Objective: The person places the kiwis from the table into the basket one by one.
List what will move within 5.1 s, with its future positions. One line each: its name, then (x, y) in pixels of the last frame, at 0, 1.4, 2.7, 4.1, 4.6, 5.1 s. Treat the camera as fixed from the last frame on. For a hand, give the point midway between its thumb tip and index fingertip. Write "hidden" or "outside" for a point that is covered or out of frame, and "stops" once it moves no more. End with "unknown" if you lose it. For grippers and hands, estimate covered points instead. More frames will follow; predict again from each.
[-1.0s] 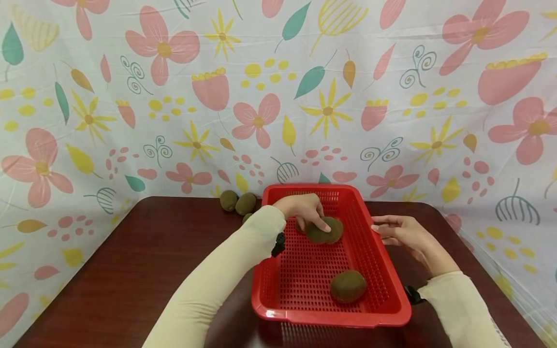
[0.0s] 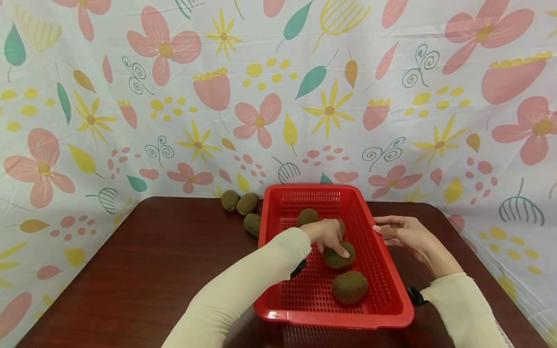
brown kiwi: (253, 224) (253, 224) (253, 224) (252, 226) (250, 218) (248, 211)
left hand: (355, 249) (342, 232) (253, 206) (266, 220) (263, 215) (256, 209)

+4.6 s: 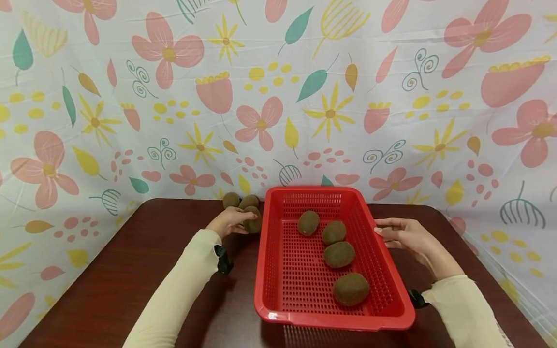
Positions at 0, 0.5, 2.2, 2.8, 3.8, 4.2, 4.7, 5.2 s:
brown kiwi: (252, 219) (250, 213) (282, 182) (314, 208) (320, 265) (314, 277) stops
left hand: (264, 217) (258, 211) (288, 179) (323, 206) (333, 258) (328, 272) (327, 277) (324, 269)

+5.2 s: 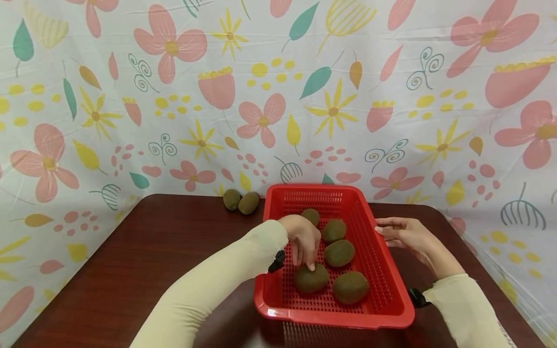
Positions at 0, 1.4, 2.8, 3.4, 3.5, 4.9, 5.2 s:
brown kiwi: (249, 203) (249, 203) (251, 200) (252, 200) (252, 200) (253, 194) (255, 186)
left hand: (325, 267) (267, 182) (263, 201) (264, 206) (264, 206) (263, 188) (265, 182)

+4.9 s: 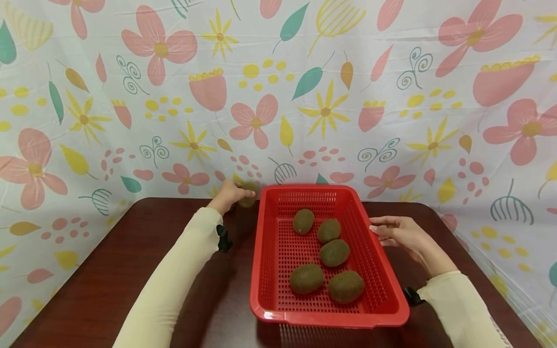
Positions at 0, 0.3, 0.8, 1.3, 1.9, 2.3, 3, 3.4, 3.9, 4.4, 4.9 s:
brown kiwi: (246, 195) (249, 187) (267, 177) (296, 183) (308, 206) (307, 221) (304, 237) (306, 243) stops
left hand: (257, 189) (259, 183) (278, 173) (309, 183) (321, 205) (321, 216) (319, 226) (320, 235) (321, 234) (314, 224) (300, 200)

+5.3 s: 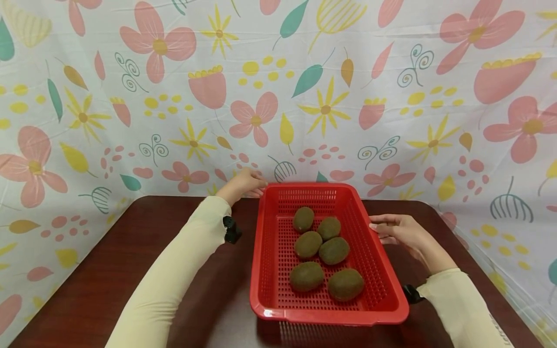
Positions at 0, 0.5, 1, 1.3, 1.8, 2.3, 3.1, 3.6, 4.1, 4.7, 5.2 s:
brown kiwi: (226, 199) (226, 199) (226, 199) (226, 199) (226, 199) (227, 200) (227, 199) (234, 197) (240, 189) (255, 178) (281, 176)
left hand: (276, 184) (242, 186) (230, 194) (233, 198) (233, 195) (233, 196) (228, 195) (239, 192) (246, 188) (263, 178) (288, 171)

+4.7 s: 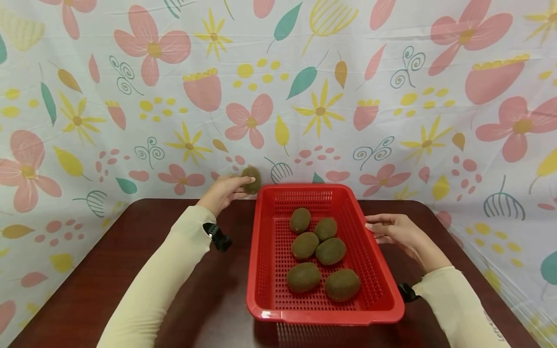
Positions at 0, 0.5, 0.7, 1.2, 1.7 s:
brown kiwi: (251, 180) (277, 177) (286, 178) (291, 198) (286, 212)
left hand: (260, 179) (284, 173) (294, 174) (304, 195) (302, 208)

